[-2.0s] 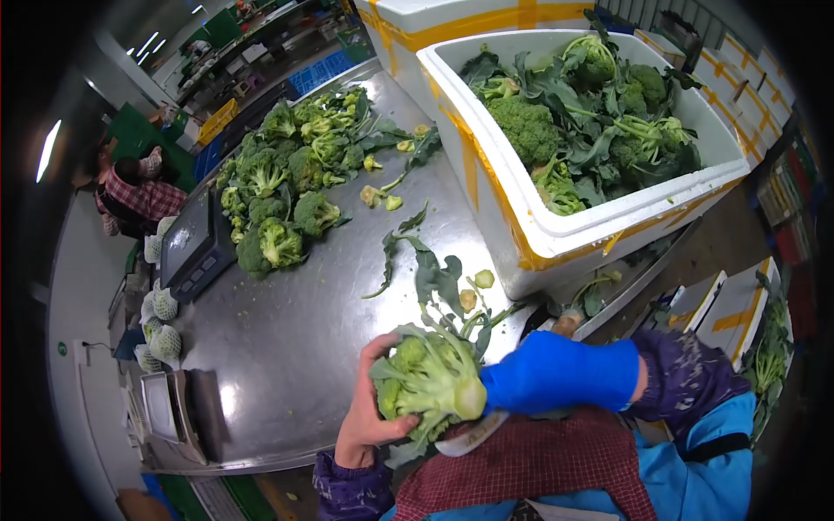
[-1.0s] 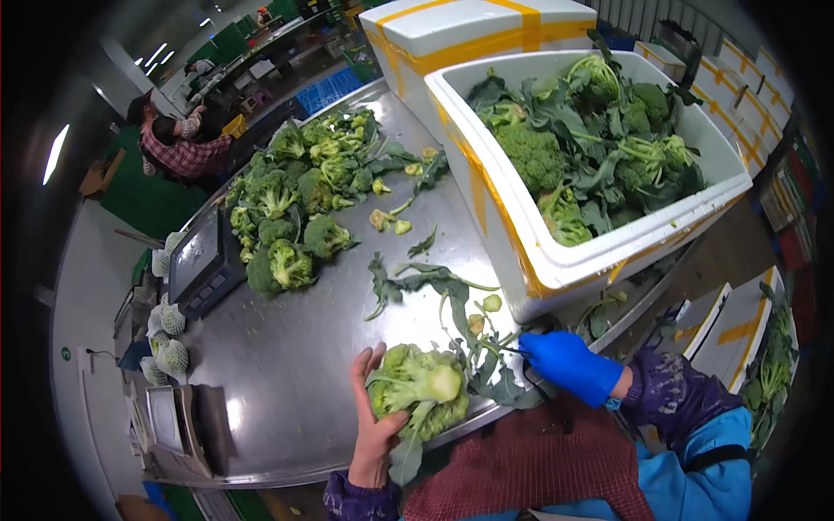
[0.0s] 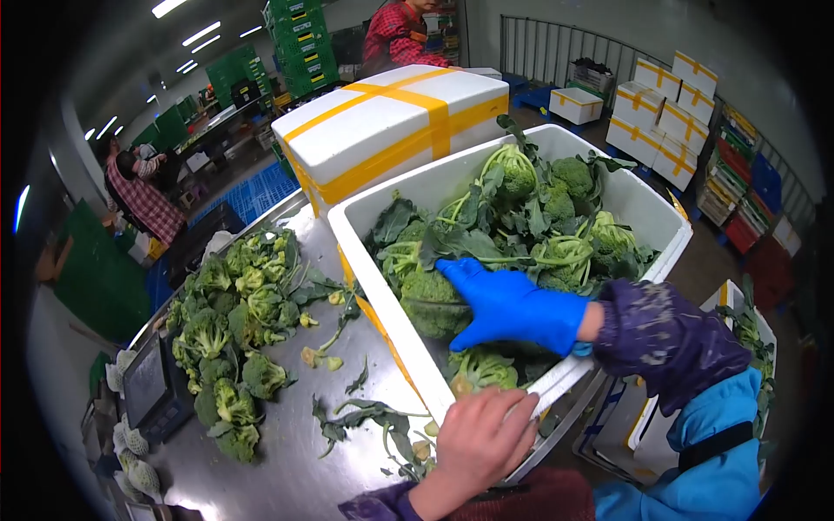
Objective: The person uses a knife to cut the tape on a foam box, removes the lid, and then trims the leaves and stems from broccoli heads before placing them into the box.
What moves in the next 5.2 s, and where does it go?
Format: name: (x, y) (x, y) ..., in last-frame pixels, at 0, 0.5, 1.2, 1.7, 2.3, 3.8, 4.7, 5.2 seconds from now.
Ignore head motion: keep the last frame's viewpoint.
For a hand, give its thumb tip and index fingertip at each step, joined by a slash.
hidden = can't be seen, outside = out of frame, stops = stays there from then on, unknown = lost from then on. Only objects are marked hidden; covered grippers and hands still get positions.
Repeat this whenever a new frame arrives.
knife with wooden handle: (443, 305) hidden hidden (451, 331) hidden (454, 319) hidden hidden
open white foam box with yellow tape: (508, 267) (499, 286) (494, 283) (491, 287) (494, 295) (484, 285) (522, 270) (538, 263)
broccoli head with curled stalks: (434, 300) (538, 179) (548, 208) (554, 228) stops
broccoli head with large leaves: (404, 260) (404, 260) (460, 205) (556, 177) stops
leafy broccoli head: (483, 373) (483, 373) (483, 373) (483, 373) (507, 244) (477, 266) hidden hidden
leafy broccoli head: hidden (470, 325) (470, 325) (467, 345) (557, 157) (621, 244) stops
broccoli head with long leaf stalk: hidden hidden hidden hidden (468, 314) (457, 338) (647, 269) (662, 294)
right hand: (453, 336)/(444, 263) (544, 200)/(555, 162) (485, 202)/(494, 188) (490, 352)/(449, 324) (566, 163)/(568, 134) (467, 328)/(472, 322) (694, 269)/(692, 255) (683, 302)/(671, 283)

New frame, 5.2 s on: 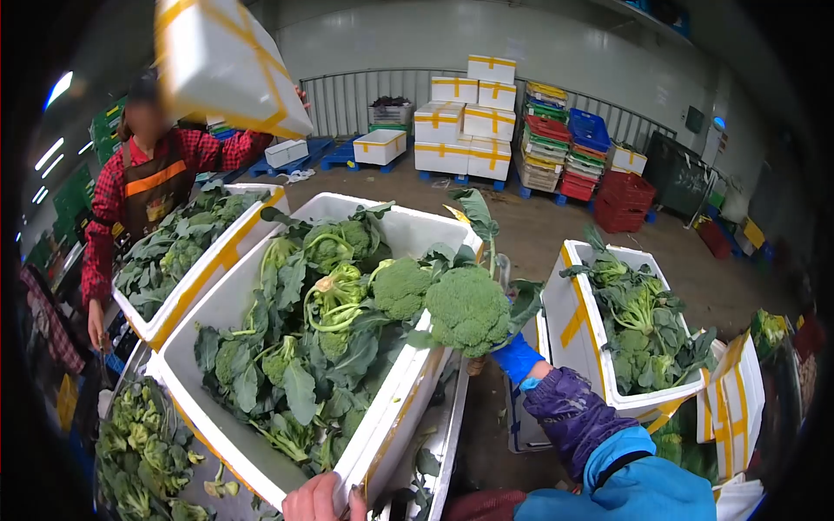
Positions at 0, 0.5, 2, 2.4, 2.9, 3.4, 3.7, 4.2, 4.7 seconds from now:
knife with wooden handle: hidden hidden (404, 340) (417, 321) (377, 353) (332, 405) (254, 520) outside hidden
broccoli head with long leaf stalk: (467, 310) (482, 331) (396, 471) (407, 470) (381, 486) outside outside outside outside
left hand: (350, 492)/(334, 478) (348, 489)/(332, 477) (331, 474)/(342, 469) (313, 463)/(336, 458) (270, 473)/(290, 462) outside outside outside outside
right hand: (498, 304)/(479, 292) (458, 340)/(446, 314) (373, 366)/(361, 369) (384, 346)/(379, 355) (367, 395)/(343, 386) (297, 420)/(298, 426) outside outside outside

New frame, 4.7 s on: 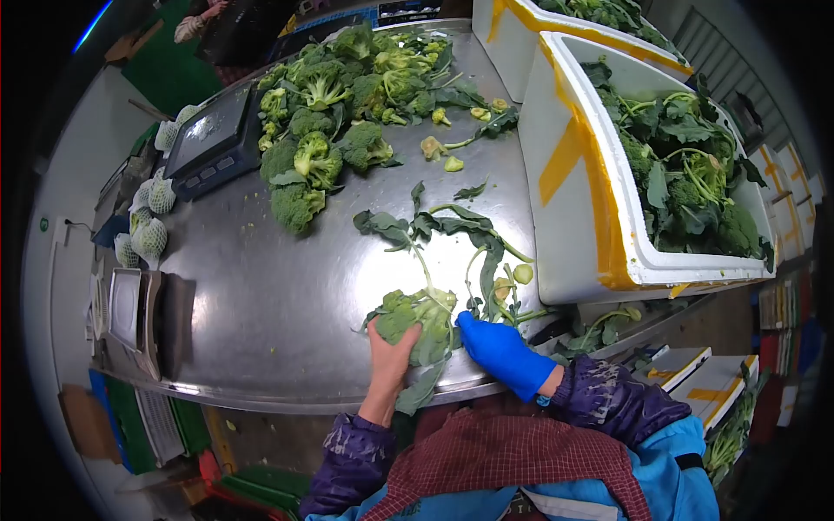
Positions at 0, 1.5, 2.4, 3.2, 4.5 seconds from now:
knife with wooden handle: hidden (491, 334) (619, 94) (686, 121) (791, 198)
open white foam box with yellow tape: (639, 176) (639, 176) (656, 173) (656, 151) (715, 163)
broccoli head with long leaf stalk: (414, 323) (410, 307) hidden hidden hidden
broccoli head with broad leaves: hidden hidden (614, 98) (650, 126) (746, 212)
left hand: (418, 326)/(390, 313) (394, 312)/(398, 283) (682, 264)/(700, 239) (679, 261)/(696, 233) (721, 224)/(705, 182)
right hand: (466, 336)/(462, 321) (517, 347)/(514, 333) (612, 115)/(622, 99) (666, 134)/(666, 135) (769, 197)/(768, 189)

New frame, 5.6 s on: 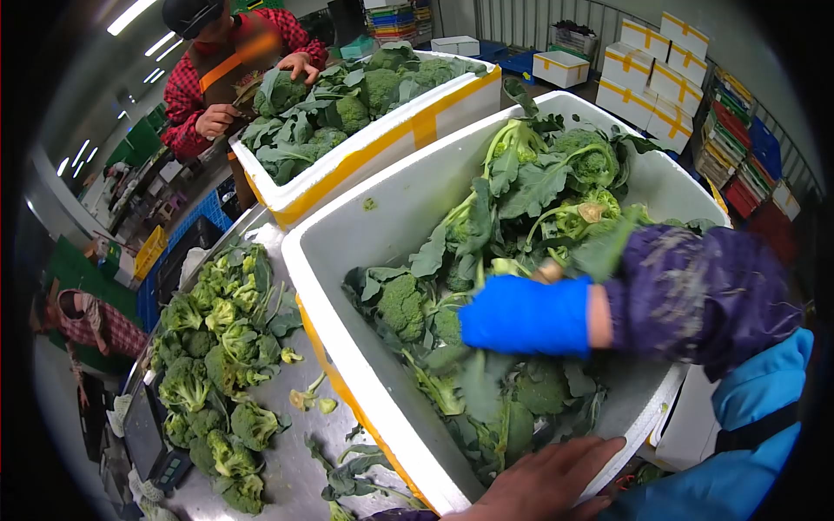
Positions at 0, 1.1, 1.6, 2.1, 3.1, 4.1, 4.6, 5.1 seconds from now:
knife with wooden handle: (547, 271) (424, 274) (416, 285) (417, 285) (732, 310) (469, 514) outside outside
large round broccoli head: (404, 306) (400, 309) (398, 309) (396, 309) (660, 393) outside outside outside
left hand: (599, 506)/(624, 440) (599, 511)/(625, 451) (598, 516)/(609, 473) (597, 513)/(614, 467) (565, 464)/(524, 362) outside outside outside
right hand: (490, 335)/(487, 331) (418, 299)/(425, 306) (396, 310)/(408, 300) (392, 304)/(411, 305) (720, 321)/(708, 322) outside outside outside

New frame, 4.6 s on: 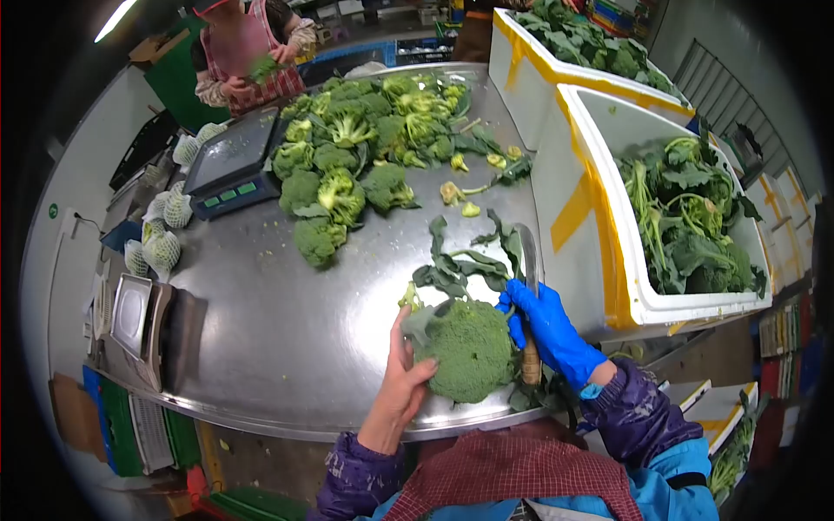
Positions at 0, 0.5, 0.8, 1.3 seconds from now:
knife with wooden handle: (530, 289) (532, 301) (524, 301) (525, 308)
left hand: (437, 361)/(412, 308) (413, 331)/(431, 317) (411, 330)/(434, 321) (413, 335)/(436, 323)
right hand: (512, 281)/(504, 301) (516, 285)/(508, 300) (494, 324)/(500, 305) (492, 341)/(494, 306)

